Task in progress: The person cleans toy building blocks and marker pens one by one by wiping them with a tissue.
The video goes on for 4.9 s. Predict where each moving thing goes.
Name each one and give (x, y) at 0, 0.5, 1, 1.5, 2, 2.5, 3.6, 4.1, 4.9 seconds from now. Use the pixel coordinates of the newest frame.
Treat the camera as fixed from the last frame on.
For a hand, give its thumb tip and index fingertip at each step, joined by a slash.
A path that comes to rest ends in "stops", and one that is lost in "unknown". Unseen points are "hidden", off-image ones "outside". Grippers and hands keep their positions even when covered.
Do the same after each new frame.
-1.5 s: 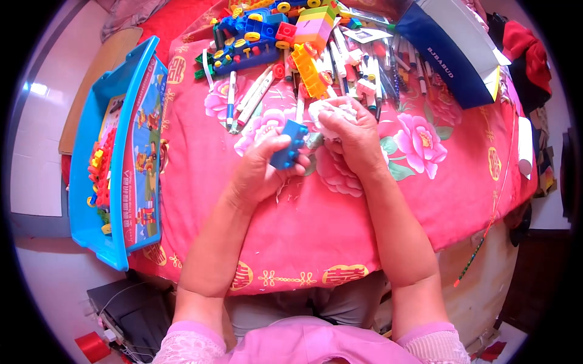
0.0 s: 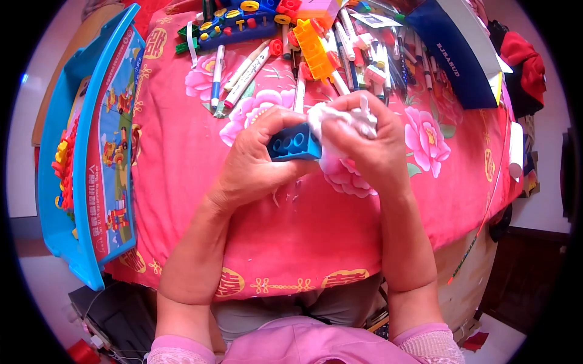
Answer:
blue building brick: (294, 144) (295, 136) (280, 137) (268, 122) (287, 137) (271, 124) (298, 158) (287, 137) (288, 144)
crumpled white tissue: (342, 121) (340, 114) (331, 119) (312, 149) (322, 144) (292, 188) (331, 138) (342, 131) (344, 124)
left hand: (314, 166)/(311, 128) (313, 152)/(311, 110) (270, 113)/(299, 116) (250, 98)/(278, 103) (273, 115)/(286, 107) (241, 92)/(277, 107) (289, 112)/(302, 113) (268, 103)/(302, 116) (295, 128)/(310, 109)
right hand: (325, 128)/(329, 114) (327, 121)/(332, 108) (314, 126)/(321, 108) (300, 159)/(302, 140) (305, 141)/(307, 126) (283, 194)/(282, 185) (314, 146)/(323, 128) (326, 132)/(330, 122) (331, 123)/(338, 105)

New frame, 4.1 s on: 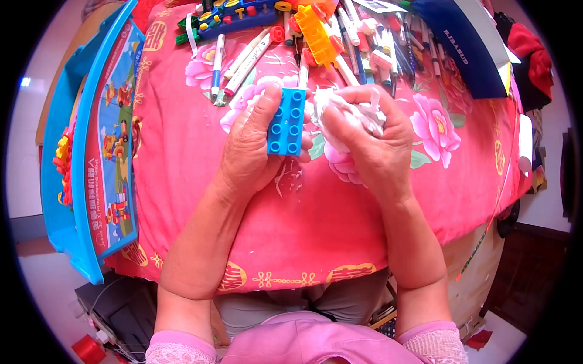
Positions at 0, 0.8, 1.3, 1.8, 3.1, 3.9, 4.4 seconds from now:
blue building brick: (287, 122) (289, 129) (302, 130) (292, 118) (275, 113) (278, 119) (294, 131)
crumpled white tissue: (346, 114) (348, 107) (355, 103) (356, 103) (305, 160) (304, 164) (343, 114)
left hand: (266, 87)/(304, 100) (294, 111)/(312, 93) (316, 148)/(316, 106) (264, 90)/(301, 91) (258, 85)/(275, 86) (255, 88)/(281, 83) (280, 98)/(297, 95)
right hand: (328, 114)/(332, 105) (334, 105)/(342, 87) (337, 102)/(343, 99) (342, 97)/(348, 91) (292, 172)/(296, 153) (296, 169)/(298, 153) (319, 123)/(331, 103)

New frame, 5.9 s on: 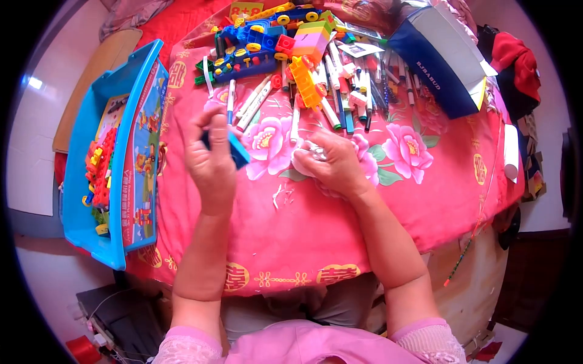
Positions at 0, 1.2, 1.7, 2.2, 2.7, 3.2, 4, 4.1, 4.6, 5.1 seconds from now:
blue building brick: (230, 148) (109, 152) stops
yellow block base with red wheels: (305, 83) (310, 84) (275, 121) (296, 133) (294, 144) (295, 140) (295, 139) (296, 139) (292, 138) (291, 133)
crumpled white tissue: (309, 153) (311, 146) (309, 143) (340, 125) (315, 145) (327, 143) (336, 136) (320, 145) (349, 130) (328, 144)
left hand: (221, 119)/(223, 111) (321, 98)/(309, 69) (267, 137)/(268, 113) (293, 151)/(287, 140) (279, 149)/(286, 149) (268, 135)/(288, 141) (269, 133)/(295, 137) (268, 133)/(293, 135) (285, 140)/(293, 135) (291, 145)/(289, 128)
right hand: (301, 154)/(309, 149) (302, 145)/(305, 139) (303, 143)/(306, 145) (331, 125)/(336, 114) (305, 144)/(308, 134) (306, 156)/(313, 141) (319, 141)/(326, 130) (308, 151)/(314, 137) (337, 126)/(343, 118) (313, 148)/(321, 136)

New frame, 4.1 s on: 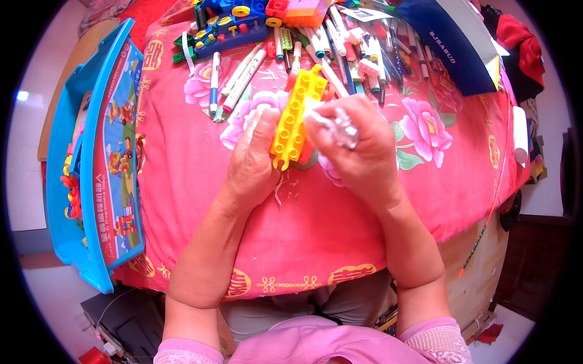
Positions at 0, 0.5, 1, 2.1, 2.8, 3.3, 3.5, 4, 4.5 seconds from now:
yellow block base with red wheels: (298, 117) (293, 116) (290, 109) (293, 124) (289, 129) (305, 135) (306, 135) (290, 125) (278, 113)
crumpled white tissue: (333, 125) (372, 104) (346, 123) (354, 112) (352, 114) (339, 126) (337, 132) (309, 155) (300, 169)
left hand: (261, 111)/(295, 112) (286, 119)/(295, 112) (293, 125)/(288, 103) (283, 127)/(293, 102) (295, 126)/(293, 108) (301, 127)/(312, 107) (293, 124)/(310, 106) (263, 111)/(293, 98) (248, 104)/(287, 100)
right hand: (317, 132)/(325, 114) (357, 98)/(364, 88) (325, 128)/(336, 112) (337, 114)/(343, 99) (335, 117)/(344, 99) (317, 128)/(328, 108) (316, 137)/(322, 117) (303, 162)/(306, 147) (293, 178)/(288, 163)

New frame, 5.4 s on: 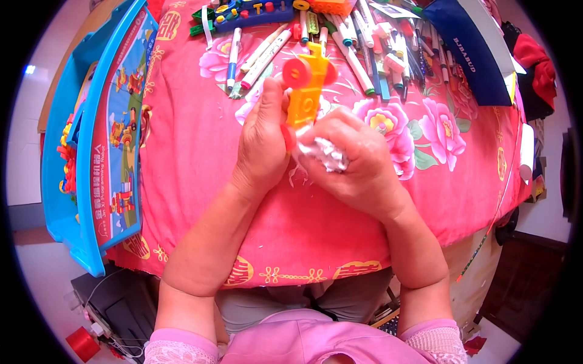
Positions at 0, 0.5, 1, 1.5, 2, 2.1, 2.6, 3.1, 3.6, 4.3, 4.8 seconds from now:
yellow block base with red wheels: (305, 96) (297, 96) (283, 93) (311, 109) (318, 104) (314, 103) (302, 110) (318, 102) (318, 115) stops
crumpled white tissue: (322, 154) (304, 174) (322, 163) (361, 114) (330, 147) (321, 146) (340, 133) (331, 132) (357, 116) (397, 113) (362, 129)
left hand: (260, 78)/(306, 84) (255, 75)/(306, 83) (247, 71)/(297, 76) (278, 79)/(324, 80) (305, 91)/(322, 87) (298, 89)/(320, 90) (271, 78)/(317, 75) (304, 92)/(324, 91) (289, 87)/(326, 84) (276, 81)/(330, 85) (309, 96)/(325, 83)
right hand: (310, 160)/(311, 143) (303, 177)/(296, 160) (314, 171)/(314, 159) (342, 130)/(352, 98) (331, 143)/(324, 126) (332, 143)/(324, 129) (324, 139)/(332, 131) (325, 132)/(330, 113) (342, 121)/(348, 109) (385, 118)/(391, 99) (348, 133)/(352, 118)

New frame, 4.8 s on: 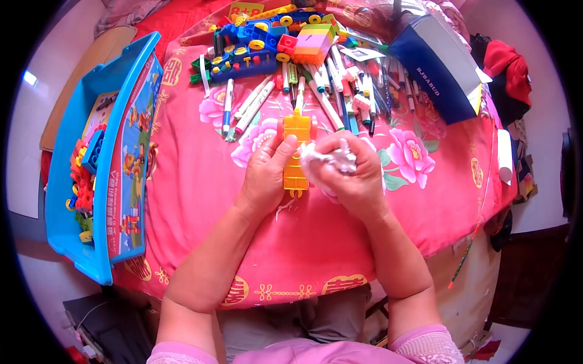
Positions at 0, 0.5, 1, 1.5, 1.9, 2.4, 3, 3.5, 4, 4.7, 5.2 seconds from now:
yellow block base with red wheels: (296, 153) (289, 146) (296, 138) (296, 160) (280, 211) (75, 181) stops
crumpled white tissue: (328, 159) (324, 145) (328, 140) (333, 163) (352, 229) (355, 240) (354, 241) (343, 238) (343, 232) (339, 232) (317, 118)
white marker with pink cap: (255, 107) (255, 107) (255, 107) (255, 107) (255, 107) (255, 107) (255, 107) (255, 107) (264, 100) (291, 110) (293, 106)
left hand: (289, 138)/(301, 127) (276, 128)/(293, 124) (288, 135)/(289, 126) (293, 186)/(292, 171) (276, 259)/(276, 242) (45, 224)/(46, 203) (203, 261)/(206, 246) (244, 181)/(242, 168) (260, 121)/(252, 109) (275, 134)/(294, 136) (294, 139)/(296, 128)
right hand: (318, 163)/(320, 152) (312, 148)/(317, 144) (317, 139)/(324, 134) (322, 159)/(331, 157) (348, 225)/(352, 222) (354, 241)/(362, 234) (350, 239)/(356, 235) (334, 241)/(348, 231) (336, 230)/(347, 224) (331, 228)/(342, 223) (302, 120)/(304, 113)

